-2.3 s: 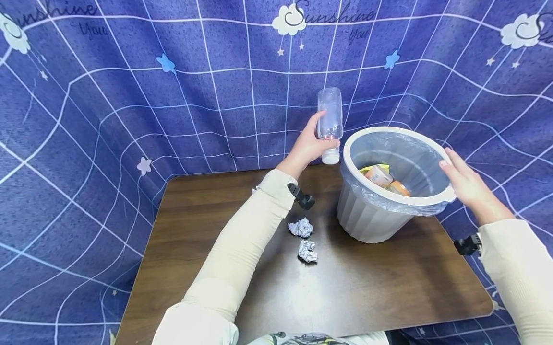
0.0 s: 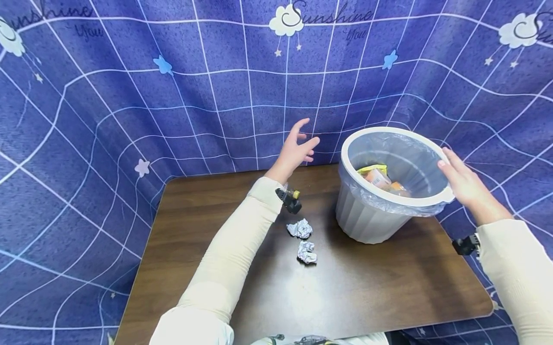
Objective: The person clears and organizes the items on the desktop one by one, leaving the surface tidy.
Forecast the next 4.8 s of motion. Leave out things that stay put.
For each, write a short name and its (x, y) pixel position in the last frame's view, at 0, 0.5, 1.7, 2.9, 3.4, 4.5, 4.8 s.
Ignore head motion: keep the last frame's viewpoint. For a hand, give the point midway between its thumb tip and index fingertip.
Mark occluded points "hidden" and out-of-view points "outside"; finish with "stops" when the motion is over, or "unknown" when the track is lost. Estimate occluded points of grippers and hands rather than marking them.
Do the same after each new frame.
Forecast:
small bottle with red label and yellow cap: (278, 186) (278, 186) (284, 191) (284, 186) (290, 172) (325, 139) (340, 134)
left hand: (308, 128) (281, 153) (285, 193) (285, 190) (290, 174) (323, 142) (338, 136)

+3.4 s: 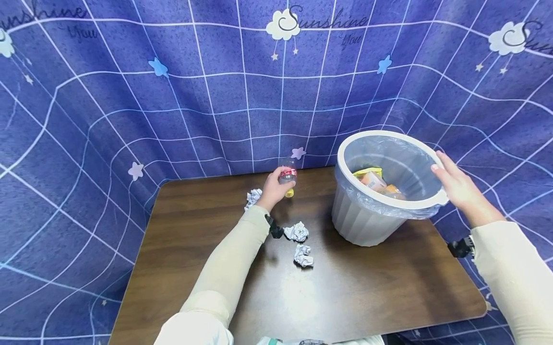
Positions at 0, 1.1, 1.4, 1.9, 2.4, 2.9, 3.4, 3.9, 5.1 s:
small bottle with red label and yellow cap: (288, 175) (323, 143) (339, 139) (364, 151) hidden hidden hidden hidden hidden
crumpled paper ball: (254, 196) (254, 196) (254, 196) (254, 196) (254, 196) (254, 196) (254, 196) (257, 197) (264, 177)
left hand: (287, 177) (320, 145) (334, 139) (350, 141) (307, 141) (265, 158) (254, 180) (254, 194) (258, 173)

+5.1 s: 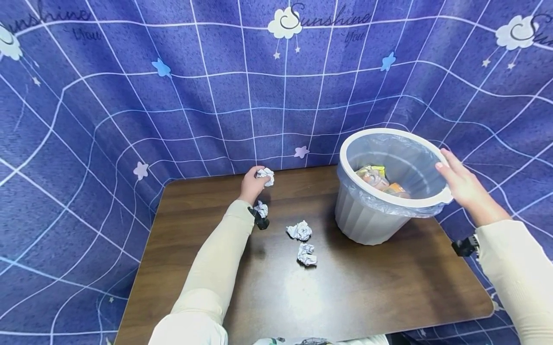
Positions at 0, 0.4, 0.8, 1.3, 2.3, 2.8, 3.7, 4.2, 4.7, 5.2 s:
crumpled paper ball: (266, 176) (274, 166) (286, 153) (301, 145) (347, 139) (362, 165) hidden hidden hidden hidden
left hand: (261, 172) (269, 161) (281, 148) (296, 138) (343, 133) (353, 131) (285, 147) (256, 176) (252, 194) (257, 206)

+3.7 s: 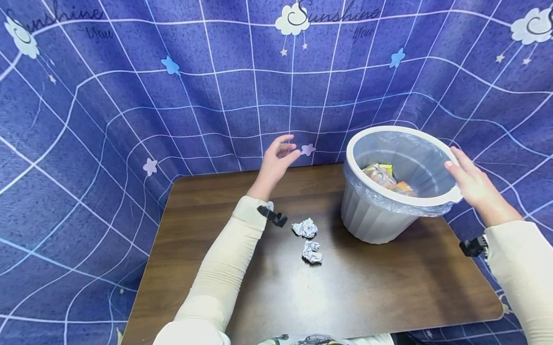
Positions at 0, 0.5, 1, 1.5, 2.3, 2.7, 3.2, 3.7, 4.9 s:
crumpled paper ball: (270, 206) (270, 206) (270, 206) (266, 206) (264, 200) (267, 189) (273, 175) (285, 160) (342, 138)
left hand: (291, 144) (262, 173) (259, 191) (263, 203) (262, 200) (265, 188) (271, 175) (283, 159) (341, 138)

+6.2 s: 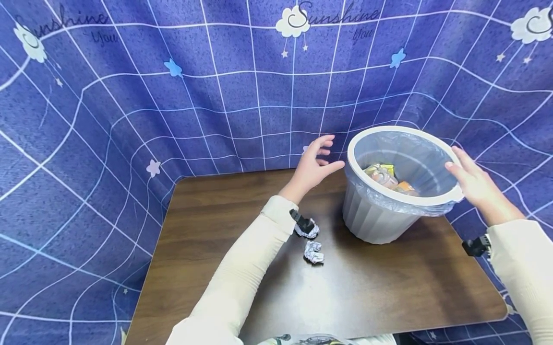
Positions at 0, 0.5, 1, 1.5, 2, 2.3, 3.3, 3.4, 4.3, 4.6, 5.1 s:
crumpled paper ball: (308, 230) (308, 230) (308, 230) (309, 228) (308, 222) (308, 209) (308, 179) (309, 176) (323, 148) (333, 143) (362, 144)
left hand: (333, 149) (308, 189) (307, 214) (309, 227) (306, 218) (305, 206) (305, 175) (306, 171) (320, 142) (330, 135) (359, 137)

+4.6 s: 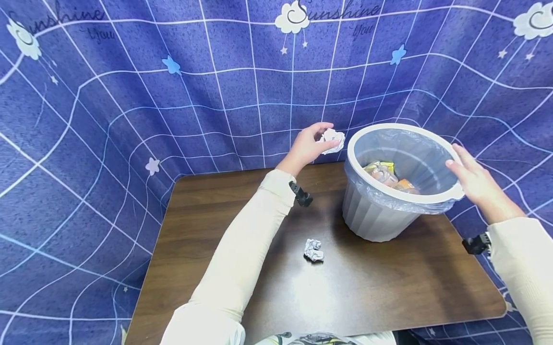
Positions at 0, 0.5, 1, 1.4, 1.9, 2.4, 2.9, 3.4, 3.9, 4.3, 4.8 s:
crumpled paper ball: (333, 141) (362, 142) hidden hidden hidden hidden hidden hidden hidden hidden hidden
crumpled paper ball: (314, 250) (314, 250) (314, 250) (314, 250) (314, 250) (314, 250) (314, 250) (314, 248) (310, 238) (309, 229) (306, 203)
left hand: (330, 133) (359, 134) (359, 129) (339, 139) (319, 172) (313, 213) (312, 234) (312, 250) (309, 238) (307, 228) (304, 202)

